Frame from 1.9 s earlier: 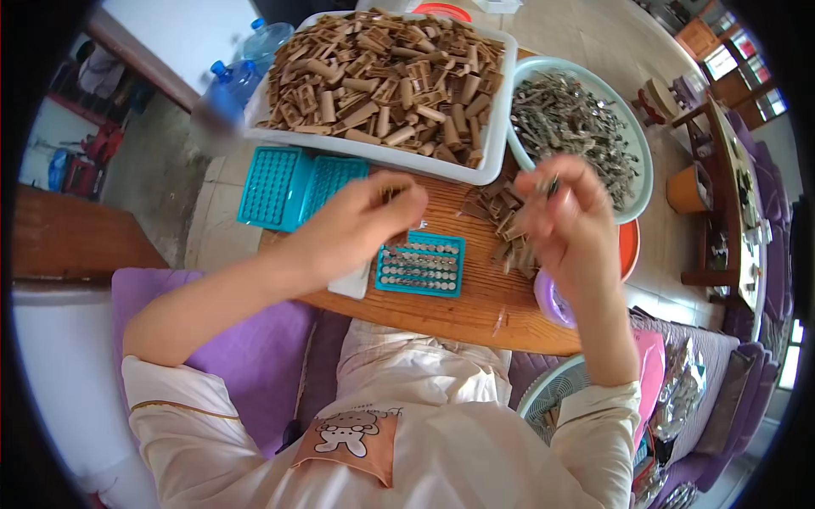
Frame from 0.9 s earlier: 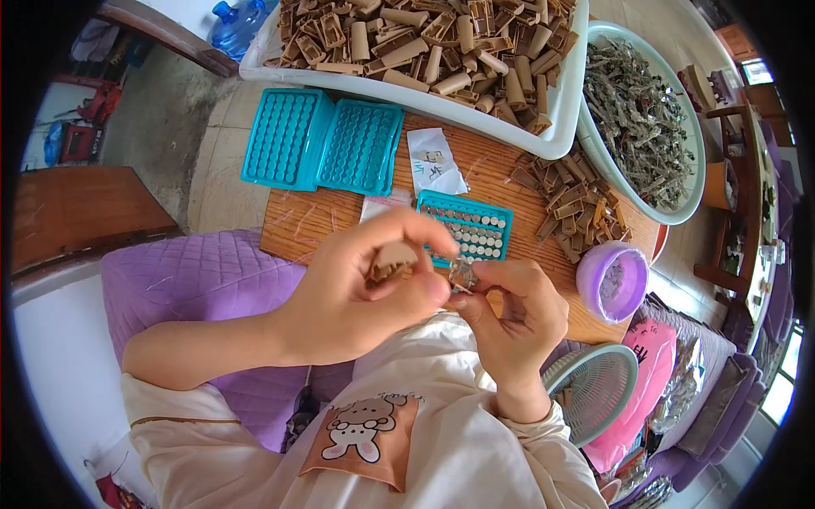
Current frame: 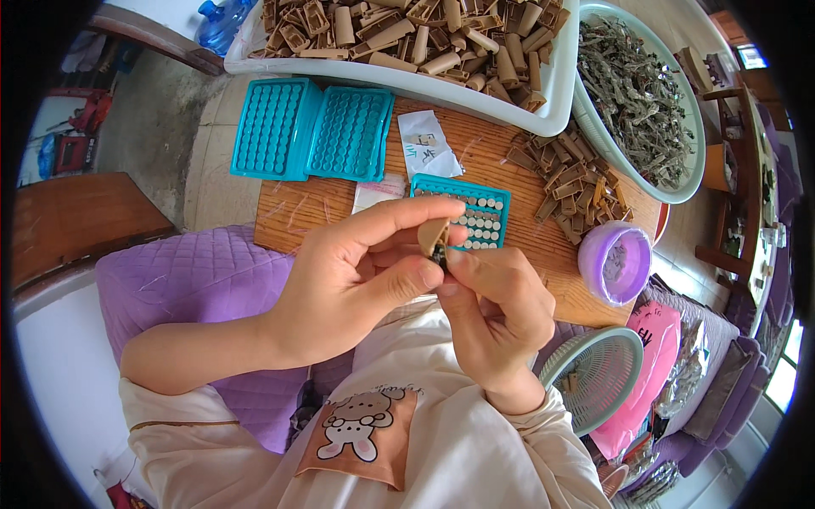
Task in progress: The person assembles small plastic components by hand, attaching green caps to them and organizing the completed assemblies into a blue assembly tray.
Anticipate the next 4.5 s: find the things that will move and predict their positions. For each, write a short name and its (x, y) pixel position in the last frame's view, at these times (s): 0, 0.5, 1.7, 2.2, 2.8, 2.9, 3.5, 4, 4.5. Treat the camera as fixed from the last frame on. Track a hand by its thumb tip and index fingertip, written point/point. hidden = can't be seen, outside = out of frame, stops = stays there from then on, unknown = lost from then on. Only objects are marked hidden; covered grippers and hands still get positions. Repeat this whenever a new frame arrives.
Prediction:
brown plastic housing half: (433, 235) (412, 202) (392, 166) (356, 133) (355, 211) (355, 212) (352, 212) (360, 217) (350, 210)
metal LED contact insert: (439, 256) (414, 214) (392, 174) (356, 146) (352, 209) (352, 209) (349, 209) (357, 211) (346, 199)
left hand: (440, 279)/(451, 203) (415, 223)/(426, 168) (384, 174)/(404, 134) (355, 143)/(377, 102) (348, 195)/(372, 172) (350, 198)/(372, 172) (348, 207)/(367, 181) (358, 214)/(376, 185) (350, 208)/(368, 183)
right hand: (432, 275)/(451, 261) (426, 246)/(443, 202) (397, 217)/(417, 136) (381, 158)/(368, 114) (446, 145)/(441, 131) (448, 141)/(441, 129) (436, 144)/(431, 128) (428, 140)/(421, 122) (373, 214)/(370, 201)

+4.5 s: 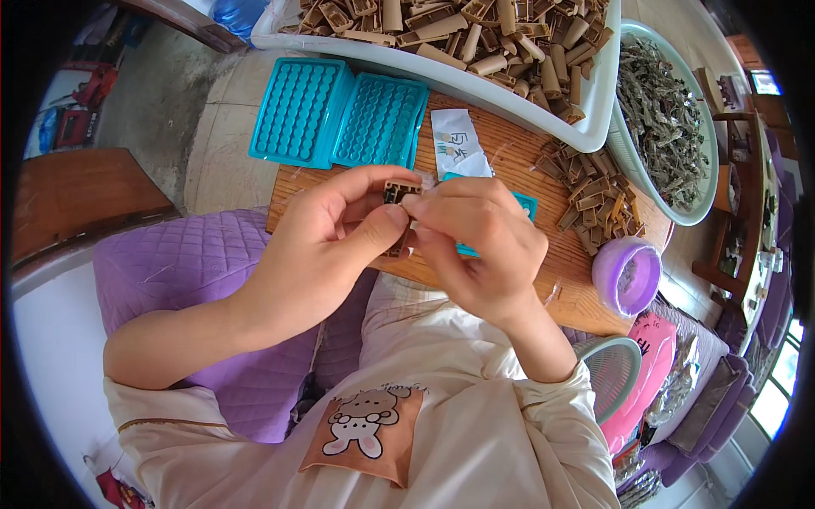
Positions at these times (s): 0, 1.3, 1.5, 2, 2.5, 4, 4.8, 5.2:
brown plastic housing half: (400, 210) (408, 227) (409, 222) (417, 231) (430, 263) (453, 257) (519, 223) (534, 223)
metal LED contact insert: (396, 199) (405, 217) (405, 225) (413, 234) (425, 265) (450, 251) (518, 220) hidden
brown plastic cover half: hidden hidden hidden hidden hidden (572, 168) (552, 235) (541, 227)
left hand: (405, 209)/(417, 183) (411, 230)/(426, 210) (400, 236)/(430, 220) (409, 247)/(434, 224) (437, 283)/(442, 248) (451, 265)/(471, 235) (513, 223)/(526, 182) (536, 253)/(539, 181)
right hand: (425, 217)/(431, 205) (437, 225)/(443, 208) (458, 138)/(459, 118) (466, 143)/(464, 121) (440, 274)/(455, 270) (583, 180)/(582, 172) (550, 267)/(556, 235) (527, 269)/(538, 236)

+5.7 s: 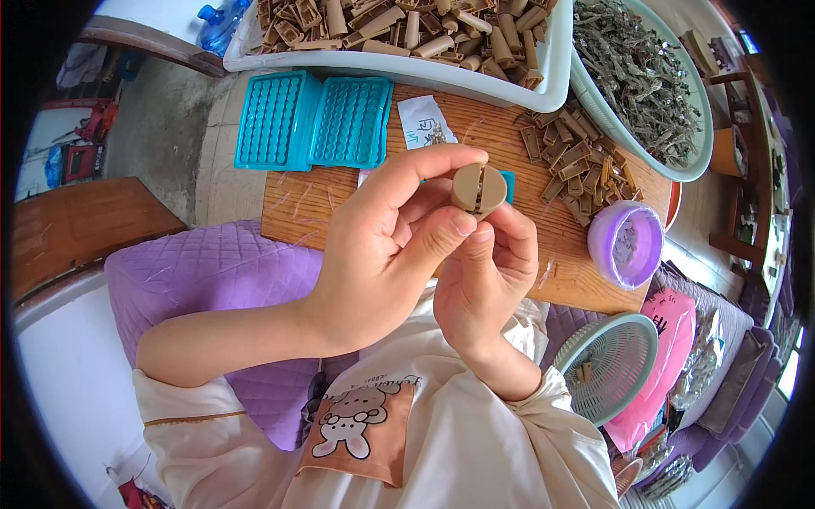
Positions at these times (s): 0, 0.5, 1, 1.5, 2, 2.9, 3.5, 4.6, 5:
brown plastic housing half: (466, 188) (466, 239) (397, 239) (425, 257) (424, 259) (434, 263) (422, 267) (423, 256) (427, 254)
brown plastic cover half: (493, 192) (470, 223) (407, 231) (435, 250) (434, 254) (442, 256) (431, 261) (430, 253) (434, 252)
small clear plastic tab: hidden hidden hidden hidden hidden hidden (631, 235) (463, 227) (452, 231)
left hand: (473, 230)/(469, 154) (485, 269)/(467, 210) (369, 224)/(425, 220) (424, 244)/(451, 235) (426, 245)/(450, 241) (435, 254)/(452, 237) (426, 253)/(444, 243) (415, 218)/(444, 231) (418, 222)/(448, 233)
right hand: (474, 235)/(488, 200) (392, 261)/(398, 243) (526, 397)/(526, 392) (501, 420)/(505, 419) (493, 418)/(493, 414) (628, 252)/(626, 237) (630, 245)/(634, 229) (485, 226)/(477, 215) (455, 227)/(464, 228)

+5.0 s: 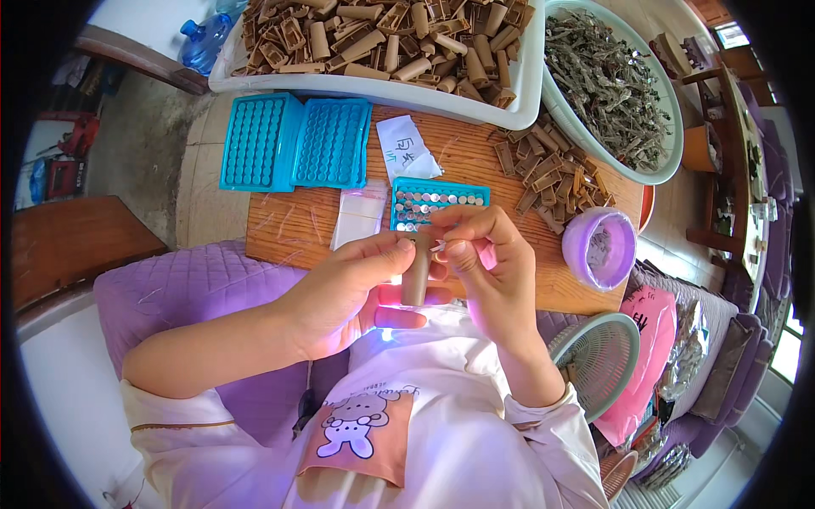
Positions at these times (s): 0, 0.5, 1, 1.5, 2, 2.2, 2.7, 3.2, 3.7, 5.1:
brown plastic housing half: (415, 267) (407, 272) (418, 262) (414, 269) (414, 267) (413, 262) (436, 287) hidden hidden hidden
brown plastic cover half: (422, 266) (414, 271) (425, 261) (422, 267) (422, 266) (421, 262) (443, 287) hidden hidden hidden
small clear plastic tab: (438, 246) (420, 255) (441, 246) (439, 245) (437, 244) (437, 243) hidden hidden hidden hidden
brown plastic housing half: hidden hidden hidden hidden hidden hidden hidden hidden outside (455, 256)
left hand: (407, 238)/(433, 247) (405, 240)/(425, 252) (416, 233)/(441, 233) (416, 244)/(436, 246) (416, 240)/(435, 248) (410, 232)/(432, 249) (447, 262)/(463, 257) (427, 28)/(411, 14) outside (498, 255)/(496, 237)
right hand: (441, 242)/(449, 242) (423, 250)/(429, 249) (446, 243)/(452, 242) (436, 247)/(442, 250) (433, 251)/(440, 250) (438, 241)/(444, 240) (452, 280)/(459, 263) (624, 347)/(621, 340) (619, 140)/(614, 126) (516, 264)/(523, 249)

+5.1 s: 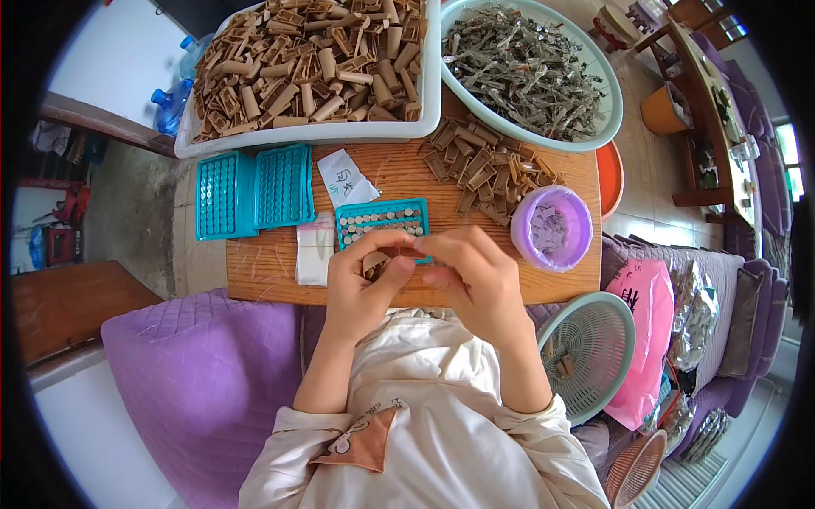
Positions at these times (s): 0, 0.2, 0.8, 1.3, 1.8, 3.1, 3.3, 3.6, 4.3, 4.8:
brown plastic housing half: (376, 265) (380, 259) (418, 276) (408, 264) (402, 255) (394, 268) (331, 257) (334, 269) (343, 278) (383, 294)
metal LED contact insert: (410, 252) (422, 257) (427, 279) (410, 266) (404, 257) (394, 269) (333, 258) (333, 267) (342, 275) (381, 289)
teal tray of button batteries: (383, 229) (383, 229) (383, 229) (383, 229) (383, 229) (383, 229) (383, 229) (382, 235) (397, 243) (397, 243)
silver button battery: hidden hidden hidden hidden hidden hidden hidden hidden (437, 223) (386, 281)
left hand: (416, 256)/(414, 240) (394, 267)/(405, 240) (427, 300)/(422, 252) (410, 273)/(404, 229) (391, 256)/(392, 223) (392, 271)/(395, 246) (328, 254)/(331, 235) (330, 260)/(337, 247) (343, 270)/(347, 254) (381, 287)/(389, 265)
right hand: (433, 261)/(432, 244) (435, 274)/(440, 259) (439, 293)/(441, 283) (435, 283)/(438, 264) (424, 278)/(431, 246) (411, 275)/(402, 246) (437, 235)/(435, 217) (431, 210)/(422, 194) (443, 226)/(442, 220) (395, 291)/(396, 284)

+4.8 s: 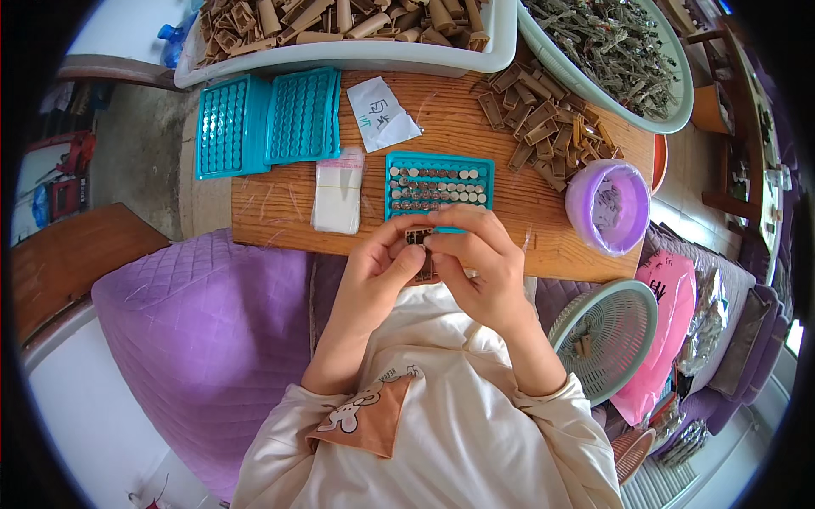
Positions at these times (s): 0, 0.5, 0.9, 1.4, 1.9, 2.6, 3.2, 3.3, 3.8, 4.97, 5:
brown plastic housing half: (419, 253) (423, 260) (427, 254) (433, 255) (439, 255) (432, 262) (438, 263) (449, 259) (470, 266) (462, 287) (463, 286)
metal LED contact insert: (418, 247) (423, 256) (426, 252) (432, 252) (438, 251) (431, 256) (436, 258) (446, 254) (469, 264) hidden hidden
silver button battery: (427, 239) (429, 245) (430, 243) (437, 243) (443, 244) hidden hidden hidden hidden hidden hidden
silver button battery: (474, 173) (474, 173) (475, 174) (477, 174) (479, 215) (458, 236) (440, 253) hidden hidden hidden hidden
silver button battery: hidden hidden hidden hidden (463, 174) (463, 174) (461, 233) (453, 253) hidden hidden hidden
left hand: (419, 246)/(430, 219) (419, 241)/(441, 234) (415, 233)/(440, 227) unknown
right hand: (436, 252)/(440, 245) (484, 190)/(483, 172) (484, 173)/(484, 166) (484, 176)/(483, 167) (481, 215)/(487, 208) (474, 187)/(470, 173) (469, 224)/(472, 219) (460, 247)/(464, 245) (477, 270)/(485, 266) (528, 149)/(532, 134) (530, 145)/(534, 131)

